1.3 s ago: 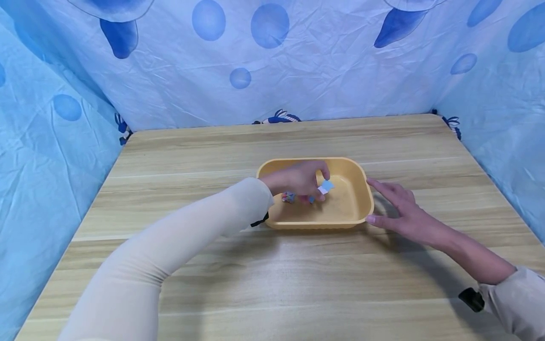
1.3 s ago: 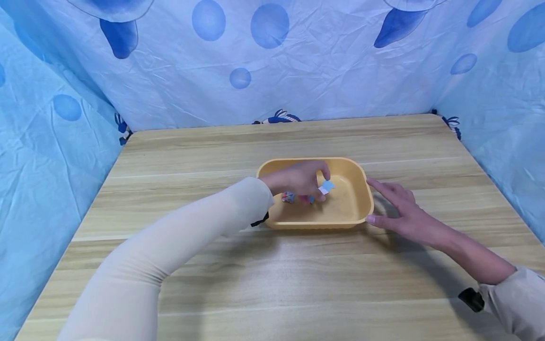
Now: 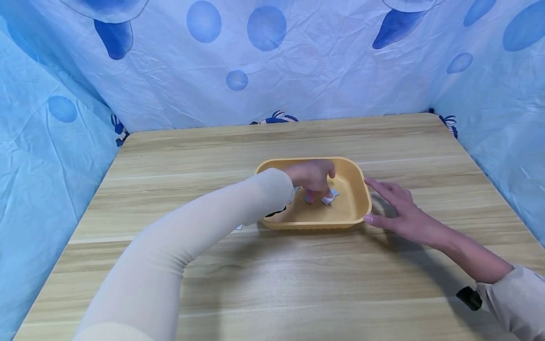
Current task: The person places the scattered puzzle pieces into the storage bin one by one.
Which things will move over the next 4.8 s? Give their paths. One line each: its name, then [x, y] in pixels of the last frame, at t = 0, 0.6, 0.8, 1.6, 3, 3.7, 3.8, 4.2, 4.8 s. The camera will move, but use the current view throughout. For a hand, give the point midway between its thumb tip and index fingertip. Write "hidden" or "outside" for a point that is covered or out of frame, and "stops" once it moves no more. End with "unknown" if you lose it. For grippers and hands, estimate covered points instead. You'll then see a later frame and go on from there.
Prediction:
left hand: [329, 188] [322, 187] [318, 186] [303, 188] [256, 170] [232, 179] [230, 181] [226, 189] [229, 197]

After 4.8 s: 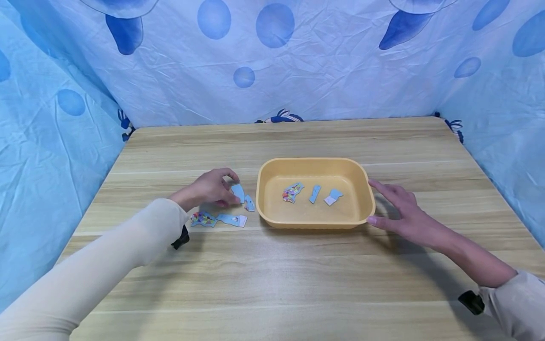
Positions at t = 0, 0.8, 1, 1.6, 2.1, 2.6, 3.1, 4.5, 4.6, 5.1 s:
plain blue tapered puzzle piece: [238, 192] [238, 192] [238, 193] [239, 193] [238, 193] [236, 188] [236, 185] [268, 168] [273, 167] [294, 162]
left hand: [232, 192] [235, 194] [236, 194] [236, 195] [235, 195] [233, 190] [233, 187] [267, 169] [273, 168] [294, 165]

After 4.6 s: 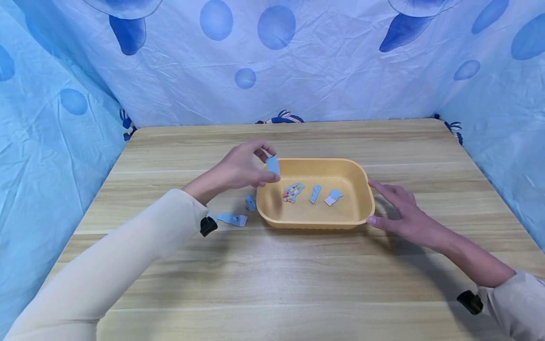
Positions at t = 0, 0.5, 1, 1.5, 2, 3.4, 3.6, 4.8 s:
plain blue tapered puzzle piece: [273, 166] [294, 162] [310, 159] [325, 160] [340, 167] hidden [349, 208] [349, 203]
left hand: [273, 167] [294, 165] [310, 162] [326, 163] [338, 172] [352, 205] [354, 206] [340, 191]

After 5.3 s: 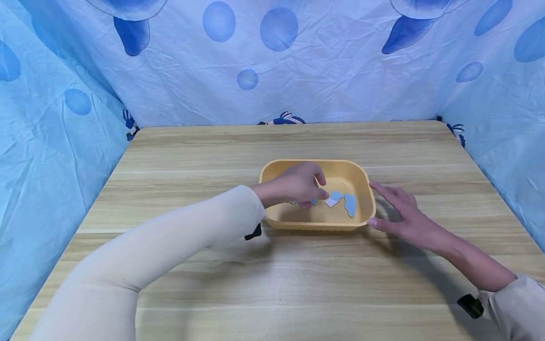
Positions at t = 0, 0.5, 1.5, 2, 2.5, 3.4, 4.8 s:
left hand: [321, 192] [304, 190] [274, 181] [246, 181] [215, 196] [192, 215] [197, 221]

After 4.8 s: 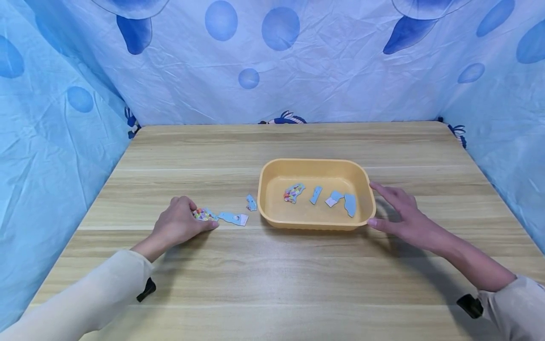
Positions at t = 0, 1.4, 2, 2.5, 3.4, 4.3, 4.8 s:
multicolored patterned puzzle piece: [205, 215] [211, 206] [219, 193] [227, 191] [254, 180] [281, 189] [286, 197]
left hand: [198, 219] [204, 209] [214, 196] [223, 193] [250, 183] [278, 193] [283, 200]

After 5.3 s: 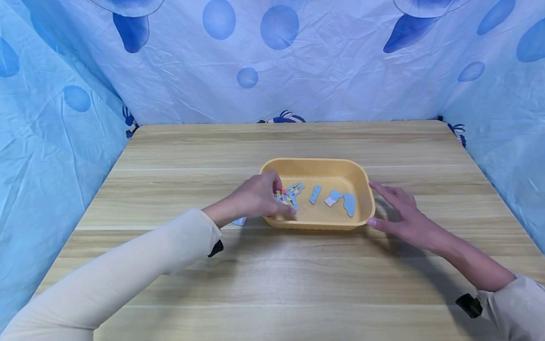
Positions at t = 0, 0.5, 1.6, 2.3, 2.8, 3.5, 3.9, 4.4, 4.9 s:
multicolored patterned puzzle piece: [286, 200] [287, 203] [285, 211] stops
left hand: [282, 203] [284, 209] [263, 180] [242, 185] [234, 200] [227, 212] [224, 217] stops

